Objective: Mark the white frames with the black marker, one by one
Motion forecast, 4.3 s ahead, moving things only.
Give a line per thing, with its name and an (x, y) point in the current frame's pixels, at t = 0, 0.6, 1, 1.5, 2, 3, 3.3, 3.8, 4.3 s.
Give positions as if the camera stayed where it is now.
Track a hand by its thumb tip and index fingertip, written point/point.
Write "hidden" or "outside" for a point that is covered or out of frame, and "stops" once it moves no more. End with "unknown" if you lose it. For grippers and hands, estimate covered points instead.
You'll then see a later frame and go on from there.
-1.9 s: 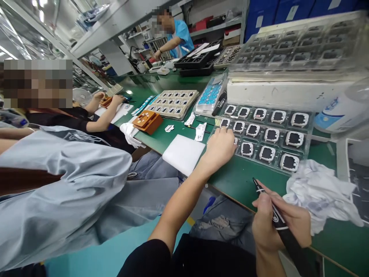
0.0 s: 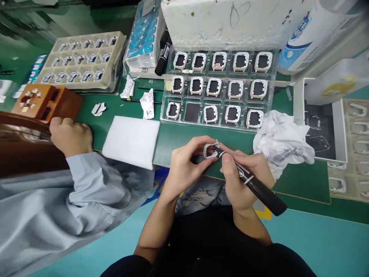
left hand: (217, 157)/(215, 142) (217, 156)/(216, 143) (217, 156)/(215, 143) (218, 157)/(214, 143) (218, 157)/(214, 143) (222, 163)/(213, 143) stops

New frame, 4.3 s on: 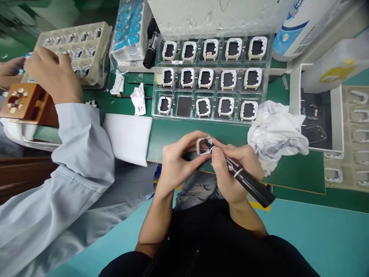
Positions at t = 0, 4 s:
black marker: (241, 174) (256, 179)
white square frame: (204, 145) (182, 106)
white square frame: (204, 107) (197, 140)
left hand: (214, 156)/(208, 136) (211, 157)/(202, 130)
right hand: (213, 149)/(218, 157) (236, 155)/(241, 164)

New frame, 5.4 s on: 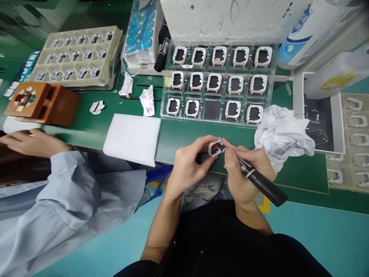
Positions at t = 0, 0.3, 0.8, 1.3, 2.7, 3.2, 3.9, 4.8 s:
black marker: (254, 176) (250, 179) (251, 178) (254, 178) (251, 177) (246, 180) (255, 177) (257, 181)
left hand: (215, 155)/(218, 141) (216, 155)/(217, 142) (218, 157)/(217, 142) (221, 157)/(220, 141) (219, 155)/(218, 139) (218, 154)/(218, 140) (222, 159)/(216, 139) (222, 158)/(215, 137)
right hand: (227, 149)/(230, 157) (221, 151)/(224, 157) (223, 151)/(226, 158) (224, 152)/(228, 160) (223, 151)/(228, 157) (220, 150)/(222, 156) (227, 151)/(232, 160) (224, 155)/(231, 161)

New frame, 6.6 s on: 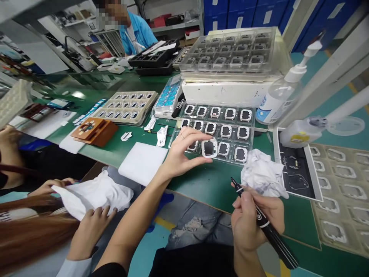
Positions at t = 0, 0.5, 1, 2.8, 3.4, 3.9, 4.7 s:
black marker: (264, 223) (264, 225) (264, 225) hidden (254, 218) (245, 209) (241, 208)
white square frame: (224, 149) (224, 149) (224, 149) (223, 146) (214, 175) (213, 177) (214, 179)
left hand: (214, 163)/(212, 139) (211, 157)/(210, 137) (210, 161)/(212, 139) (221, 148)/(225, 140) (222, 186)/(220, 167) (215, 183)/(219, 171) (214, 182)/(218, 171)

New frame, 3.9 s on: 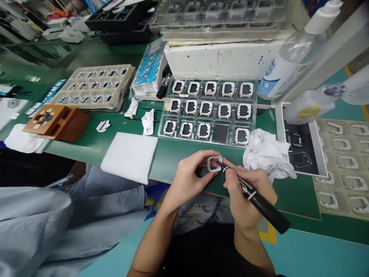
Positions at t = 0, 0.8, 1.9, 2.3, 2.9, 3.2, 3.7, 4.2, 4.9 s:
left hand: (216, 169)/(220, 156) (215, 169)/(220, 157) (215, 170)/(220, 158) (216, 171)/(220, 158) (223, 176)/(219, 158) (225, 178)/(219, 156) (222, 176)/(219, 158) (220, 174)/(220, 158) (223, 177)/(220, 158)

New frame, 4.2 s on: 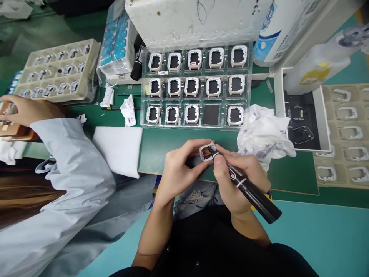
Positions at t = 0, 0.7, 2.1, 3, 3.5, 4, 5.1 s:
black marker: (246, 186) (250, 186) (283, 208) (278, 185) (276, 178) hidden (245, 186)
white square frame: (207, 152) (207, 153) (208, 137) hidden hidden (211, 113) (211, 113)
white square frame: (235, 115) (235, 115) (235, 115) (235, 115) (238, 106) (199, 151) (206, 151)
left hand: (214, 160)/(212, 143) (216, 163)/(212, 143) (212, 145)/(210, 121) (233, 110)/(237, 105) (231, 110)/(240, 100) (210, 162)/(207, 138) (207, 158)/(211, 141)
right hand: (214, 156)/(218, 162) (217, 157)/(220, 166) (264, 179)/(254, 180) unknown

